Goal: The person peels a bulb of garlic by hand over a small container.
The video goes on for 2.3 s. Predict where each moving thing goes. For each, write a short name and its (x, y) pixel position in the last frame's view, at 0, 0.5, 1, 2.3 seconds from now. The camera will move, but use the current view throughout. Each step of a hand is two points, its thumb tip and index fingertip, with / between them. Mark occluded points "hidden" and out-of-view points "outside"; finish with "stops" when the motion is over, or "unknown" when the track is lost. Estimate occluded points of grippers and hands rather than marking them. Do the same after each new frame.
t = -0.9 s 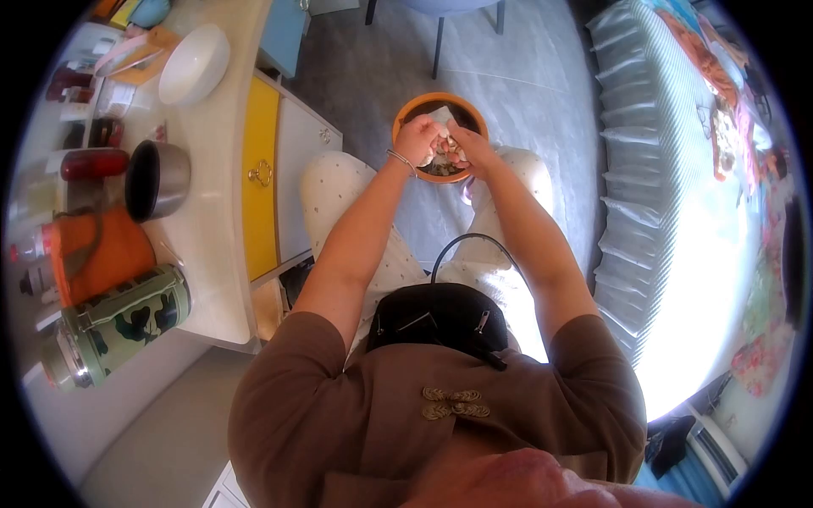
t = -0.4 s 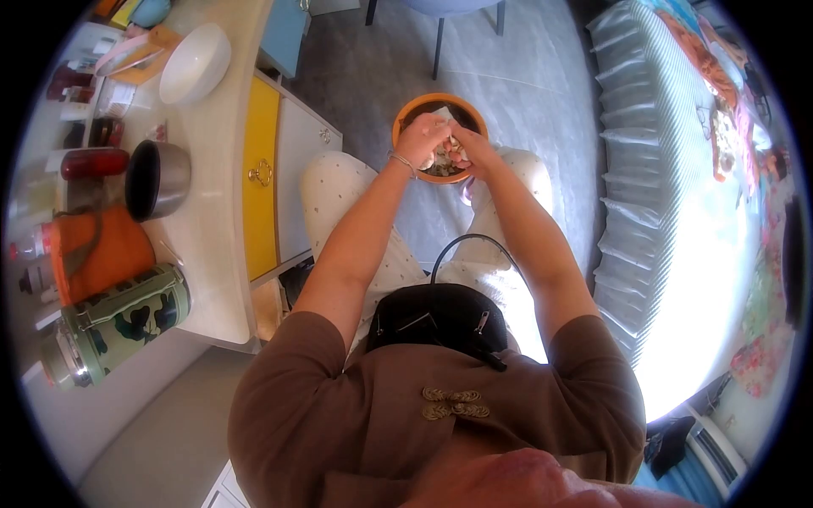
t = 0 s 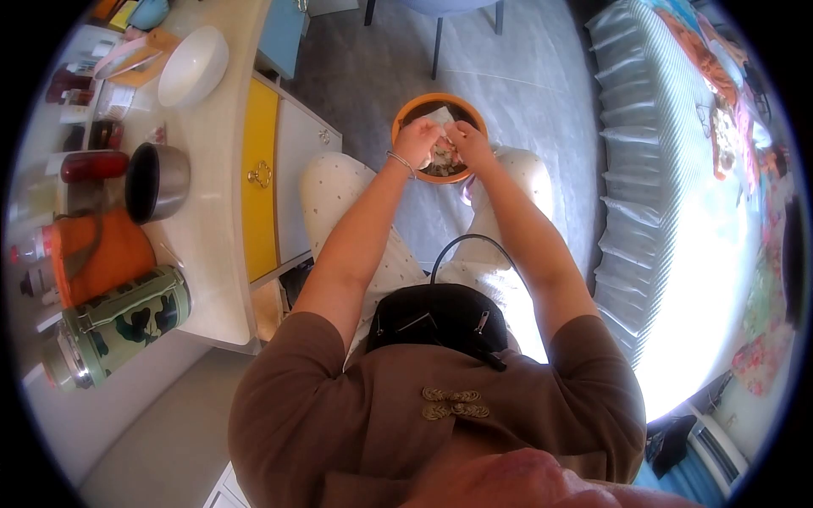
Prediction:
garlic bulb: (447, 144) (448, 145) (456, 146) (464, 142)
left hand: (442, 127)/(442, 133) (446, 133)/(442, 142) (428, 116)/(443, 133) (191, 221)/(168, 220)
right hand: (446, 124)/(445, 136) (447, 126)/(448, 135) (452, 122)/(446, 130) (466, 117)/(457, 127)

